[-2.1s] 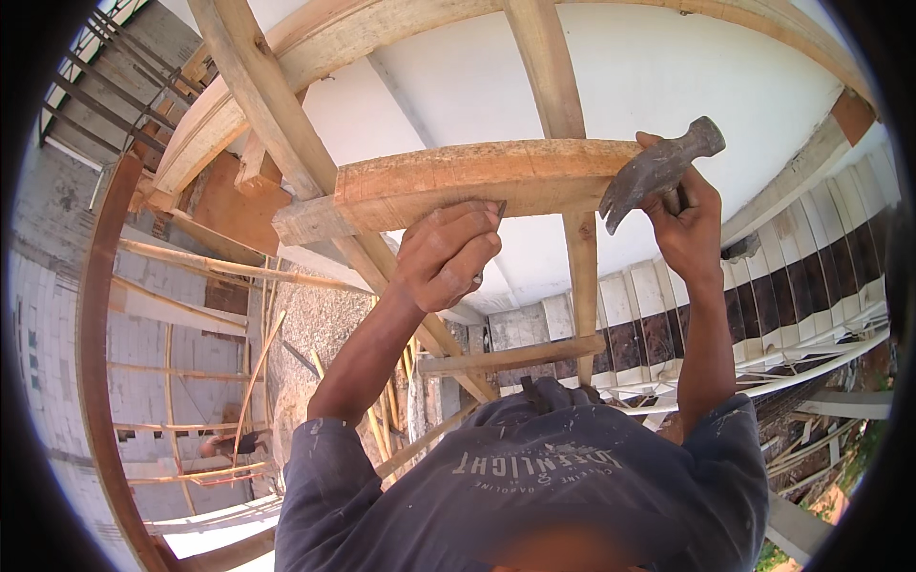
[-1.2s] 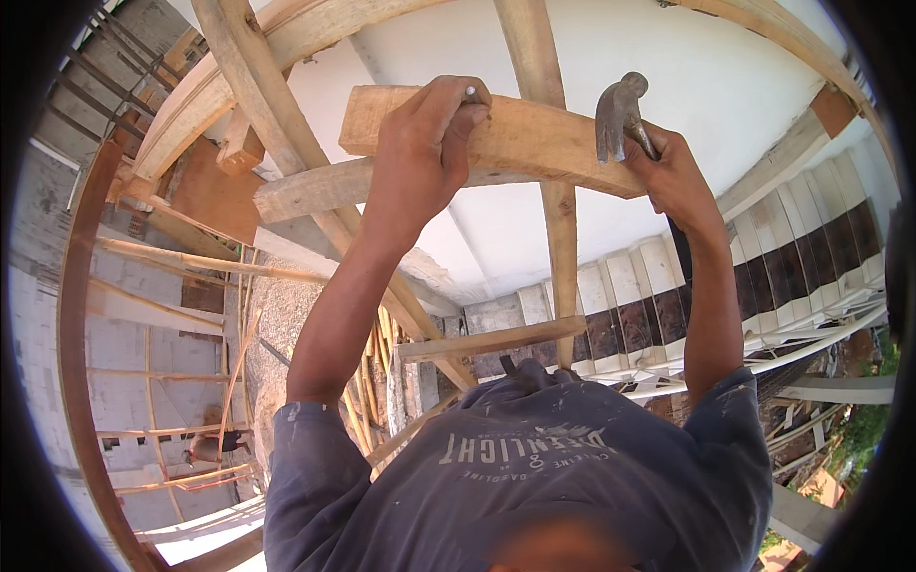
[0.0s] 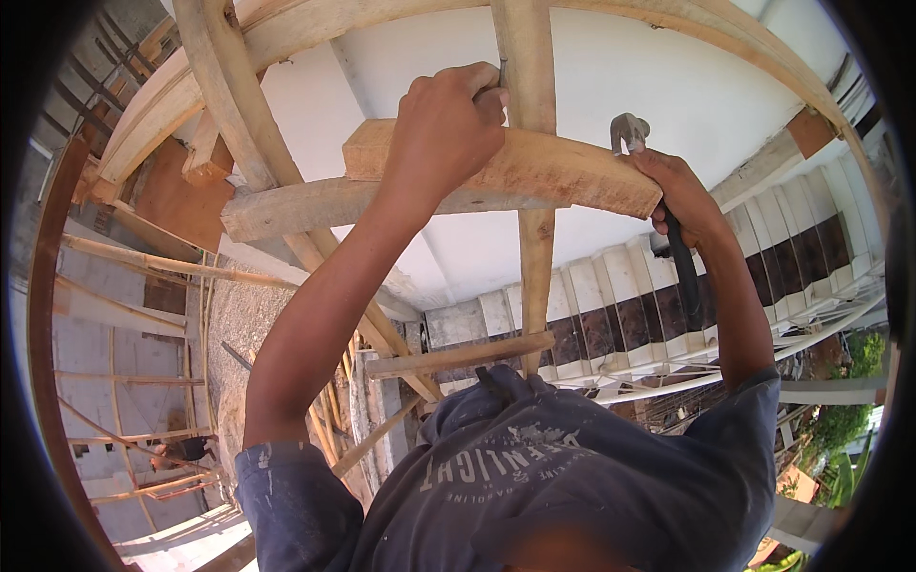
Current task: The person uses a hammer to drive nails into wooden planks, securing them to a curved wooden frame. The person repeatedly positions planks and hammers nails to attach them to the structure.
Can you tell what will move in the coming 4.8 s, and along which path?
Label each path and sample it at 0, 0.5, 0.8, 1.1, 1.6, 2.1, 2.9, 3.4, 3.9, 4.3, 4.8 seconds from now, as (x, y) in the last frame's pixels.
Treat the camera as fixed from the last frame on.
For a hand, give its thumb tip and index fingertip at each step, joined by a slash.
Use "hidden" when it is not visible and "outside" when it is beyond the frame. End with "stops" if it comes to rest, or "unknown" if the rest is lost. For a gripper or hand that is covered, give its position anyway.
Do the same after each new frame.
short wooden plank: (508, 163) (507, 160) (506, 163) (509, 161) (510, 163) (507, 160) (619, 171) (601, 141) (539, 86) (540, 22) (543, 19)
claw hammer with black handle: (655, 193) (668, 80) (633, 72) (643, 63) (659, 92) (627, 187) (684, 229) (654, 188) (579, 129) (592, 71) (567, 53)
steel nail: (504, 79) (500, 75) (501, 77) (500, 80) (502, 85) (503, 117) (641, 184) (608, 155) (529, 103) (533, 40) (539, 42)
left hand: (490, 94)/(483, 109) (489, 93)/(489, 106) (487, 94)/(488, 103) (488, 98)/(489, 106) (490, 101)/(491, 109) (455, 166)/(470, 85) (575, 161)/(639, 121) (360, 113)/(372, 108) (506, 86)/(540, 65) (503, 37)/(534, 10) (529, 40)/(552, 23)
right hand: (627, 149)/(625, 178) (653, 33)/(636, 54) (589, 22)/(601, 62) outside/(607, 46) (606, 104)/(625, 110) (605, 227)/(618, 179) (628, 227)/(669, 188) (627, 192)/(651, 174) (562, 121)/(586, 101) (565, 59)/(585, 57) (544, 29)/(553, 45)

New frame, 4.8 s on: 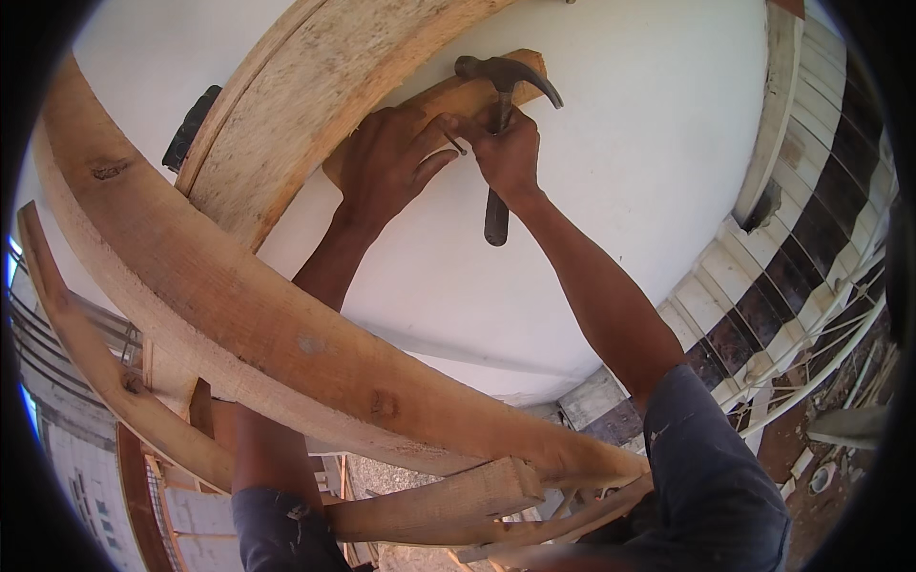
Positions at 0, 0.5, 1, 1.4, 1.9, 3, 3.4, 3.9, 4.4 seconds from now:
claw hammer with black handle: (502, 126) (504, 120) (591, 283) (517, 217) (520, 242) (661, 287) (637, 266) (646, 311) (545, 230)
left hand: (443, 150)/(443, 110) (445, 140)/(455, 125) (443, 137)/(446, 130) (439, 135)/(446, 126) (437, 136)/(444, 128) (440, 136)/(446, 126) (438, 136)/(444, 127) (440, 133)/(441, 113) (436, 130)/(436, 87)
right hand: (449, 120)/(479, 129) (454, 124)/(488, 137) (534, 260)/(536, 293) (491, 225)/(511, 257) (496, 245)/(526, 279) (560, 243)/(567, 278) (547, 231)/(549, 267) (546, 230)/(553, 268) (501, 221)/(523, 257)

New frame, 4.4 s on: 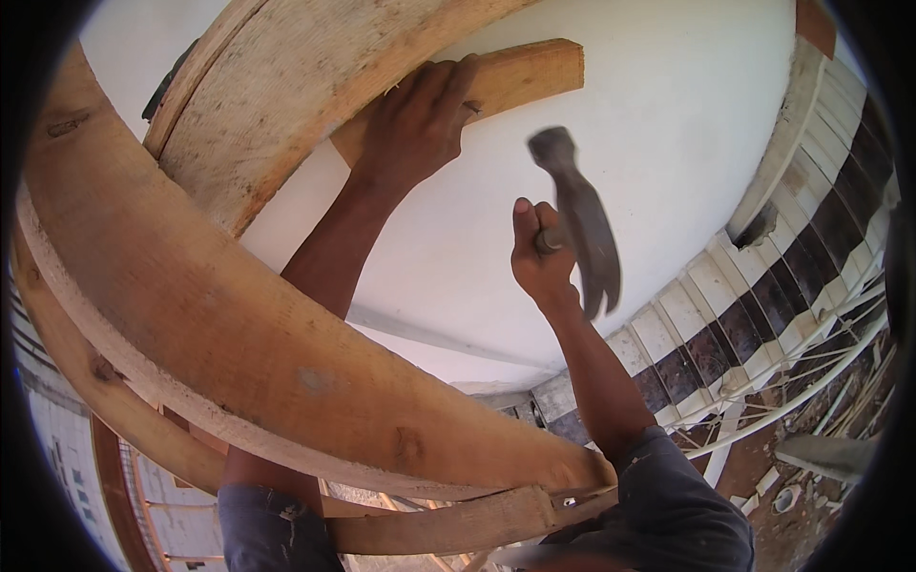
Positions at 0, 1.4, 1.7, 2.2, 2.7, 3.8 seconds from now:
short wooden plank: (472, 89) (538, 246) (490, 246) (471, 280) (482, 295) (339, 394)
claw hammer with black handle: (565, 229) (665, 275) (661, 265) (610, 191) (620, 212) (696, 310)
steel nail: (471, 107) (497, 303) (497, 286) (494, 312) (504, 328) hidden
left hand: (459, 106)/(469, 59) (498, 273)/(527, 253) (347, 306)/(373, 264) (463, 544)/(439, 523) (416, 432)/(327, 418) (333, 458)/(351, 418)
right hand: (520, 214)/(537, 255) (671, 252)/(626, 252) (636, 219)/(633, 224) (594, 215)/(569, 197) (593, 231)/(566, 219) (656, 348)/(648, 346)

